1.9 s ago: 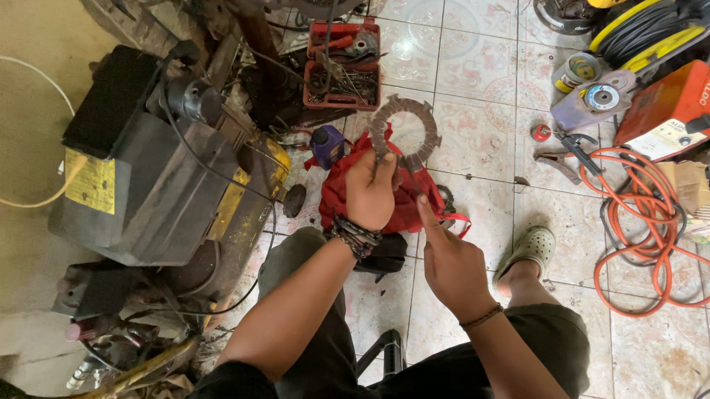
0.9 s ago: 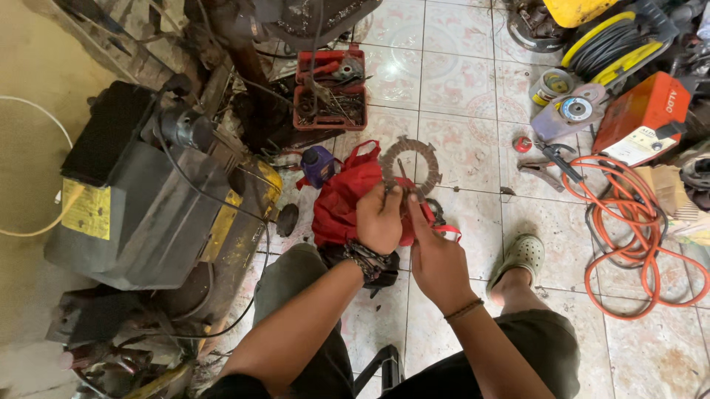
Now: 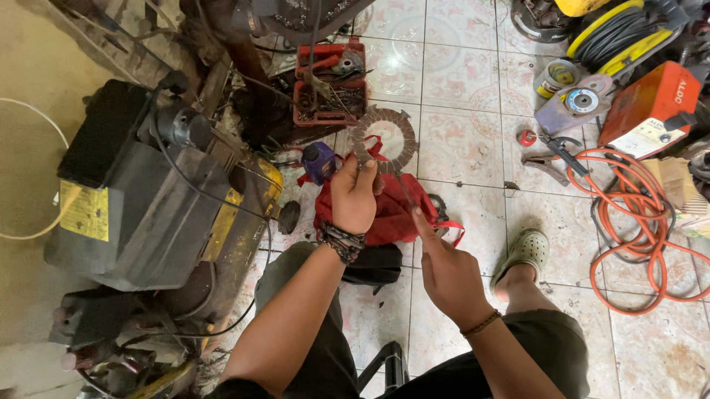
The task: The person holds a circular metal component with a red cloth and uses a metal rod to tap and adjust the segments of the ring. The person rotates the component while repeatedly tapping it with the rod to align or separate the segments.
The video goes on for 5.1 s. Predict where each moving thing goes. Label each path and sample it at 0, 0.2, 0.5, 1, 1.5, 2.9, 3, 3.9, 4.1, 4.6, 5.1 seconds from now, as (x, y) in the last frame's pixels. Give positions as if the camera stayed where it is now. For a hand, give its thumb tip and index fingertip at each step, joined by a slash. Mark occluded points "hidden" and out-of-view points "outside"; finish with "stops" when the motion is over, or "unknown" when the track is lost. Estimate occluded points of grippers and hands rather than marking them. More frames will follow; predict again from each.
brown clutch friction plate ring: (384, 140) (393, 144) (395, 146) (393, 146) (402, 150) (394, 148) (376, 136) (399, 141) (392, 141) (446, 173) (421, 146)
thin metal hacksaw blade: (418, 214) (418, 213) (418, 213) (418, 214) (418, 212) (414, 210) (414, 223) (455, 224) (461, 236) (488, 216) (465, 204)
left hand: (368, 161)/(375, 179) (375, 167)/(384, 186) (378, 166)/(387, 189) (378, 168)/(387, 188) (386, 174)/(394, 194) (379, 167)/(380, 191) (363, 156)/(368, 175) (388, 173)/(391, 180) (398, 175)/(396, 183) (449, 210)/(435, 215) (421, 173)/(420, 194)
right hand: (432, 253)/(417, 210) (430, 253)/(416, 210) (430, 253)/(416, 209) (432, 255)/(416, 211) (432, 250)/(415, 207) (422, 253)/(412, 208) (426, 260)/(414, 217) (440, 235)/(459, 199) (451, 227)/(484, 194) (474, 201)/(525, 167) (458, 206)/(468, 170)

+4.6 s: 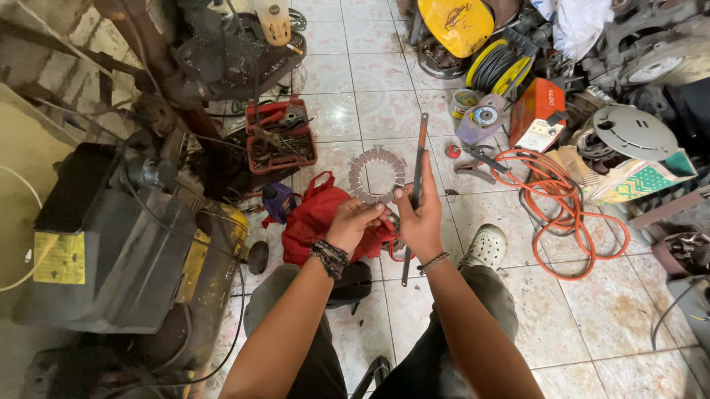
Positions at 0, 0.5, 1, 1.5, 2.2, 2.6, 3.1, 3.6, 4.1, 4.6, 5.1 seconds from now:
brown clutch friction plate ring: (377, 175) (356, 162) (357, 155) (352, 156) (341, 157) (346, 156) (409, 180) (383, 166) (372, 164) (371, 167) (377, 172)
thin metal hacksaw blade: (415, 199) (397, 196) (390, 192) (392, 199) (385, 212) (412, 206) (436, 207) (403, 197) (388, 207) stops
left hand: (387, 205)/(378, 212) (361, 184)/(364, 201) (365, 177)/(366, 194) (362, 178)/(365, 191) (351, 177)/(354, 192) (348, 182)/(348, 192) (399, 196)/(396, 211) (368, 178)/(375, 202) (353, 178)/(363, 200) (356, 181)/(363, 203) (364, 184)/(368, 208)
right hand: (402, 192)/(430, 156) (393, 200)/(393, 169) (392, 207)/(384, 176) (397, 214)/(382, 184) (388, 220)/(374, 191) (409, 213)/(412, 180) (425, 201)/(461, 175) (400, 215)/(403, 182) (383, 228)/(380, 194) (388, 230)/(377, 193) (389, 229)/(381, 189)

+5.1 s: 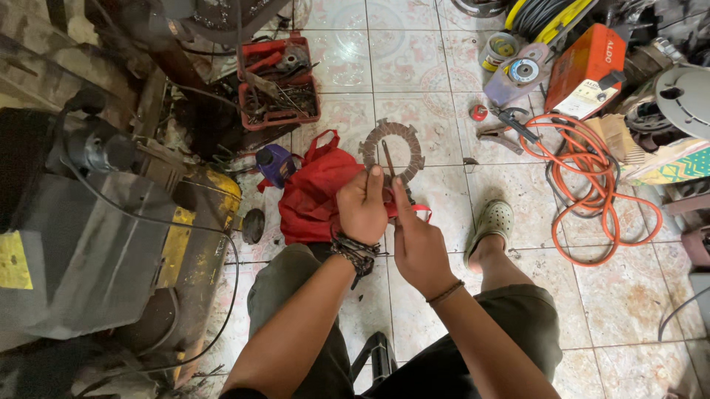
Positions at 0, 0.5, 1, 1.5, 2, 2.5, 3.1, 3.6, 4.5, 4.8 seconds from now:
brown clutch friction plate ring: (393, 153) (375, 140) (367, 134) (383, 142) (388, 149) (371, 144) (373, 144) (342, 120) (385, 139) (369, 139)
thin metal hacksaw blade: (403, 198) (399, 203) (396, 205) (399, 200) (398, 194) (395, 207) (397, 207) (424, 225) (416, 214) (428, 220)
left hand: (375, 169)/(378, 198) (356, 160)/(364, 189) (347, 152)/(357, 180) (363, 161)/(371, 191) (371, 165)/(376, 194) (354, 162)/(360, 190) (356, 160)/(363, 189) (327, 145)/(343, 166) (366, 155)/(374, 172) (360, 159)/(365, 167)
right hand: (402, 227)/(396, 180) (406, 240)/(393, 194) (406, 238)/(392, 195) (405, 232)/(394, 187) (401, 224)/(393, 179) (398, 236)/(385, 189) (398, 236)/(385, 188) (420, 227)/(412, 186) (430, 185)/(435, 154) (431, 195)/(447, 162)

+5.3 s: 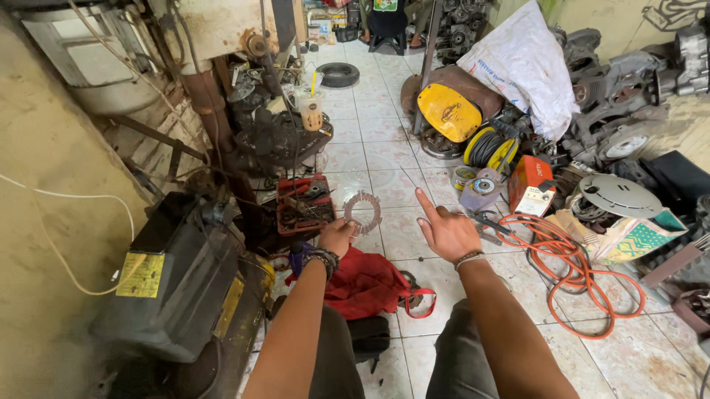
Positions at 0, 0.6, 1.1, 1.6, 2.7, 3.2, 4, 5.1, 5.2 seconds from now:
brown clutch friction plate ring: (362, 212) (371, 182) (373, 183) (398, 186) (403, 213) (390, 198) (370, 204) (379, 203) (377, 202)
thin metal hacksaw blade: (428, 204) (428, 170) (420, 170) (436, 182) (421, 234) (425, 220) (406, 227) (395, 233) (393, 233)
left hand: (353, 221)/(352, 225) (361, 193)/(349, 178) (360, 192)/(349, 180) (387, 195)/(392, 192) (392, 221)/(397, 235) (382, 213)/(387, 221) (363, 220)/(368, 225) (372, 222)/(372, 235) (370, 220)/(372, 232)
right hand: (421, 221)/(417, 192) (420, 188)/(417, 154) (409, 191)/(413, 154) (421, 184)/(430, 168) (417, 221)/(423, 200) (423, 214)/(431, 192) (407, 229)/(397, 213) (396, 227)/(396, 251) (395, 228)/(396, 253)

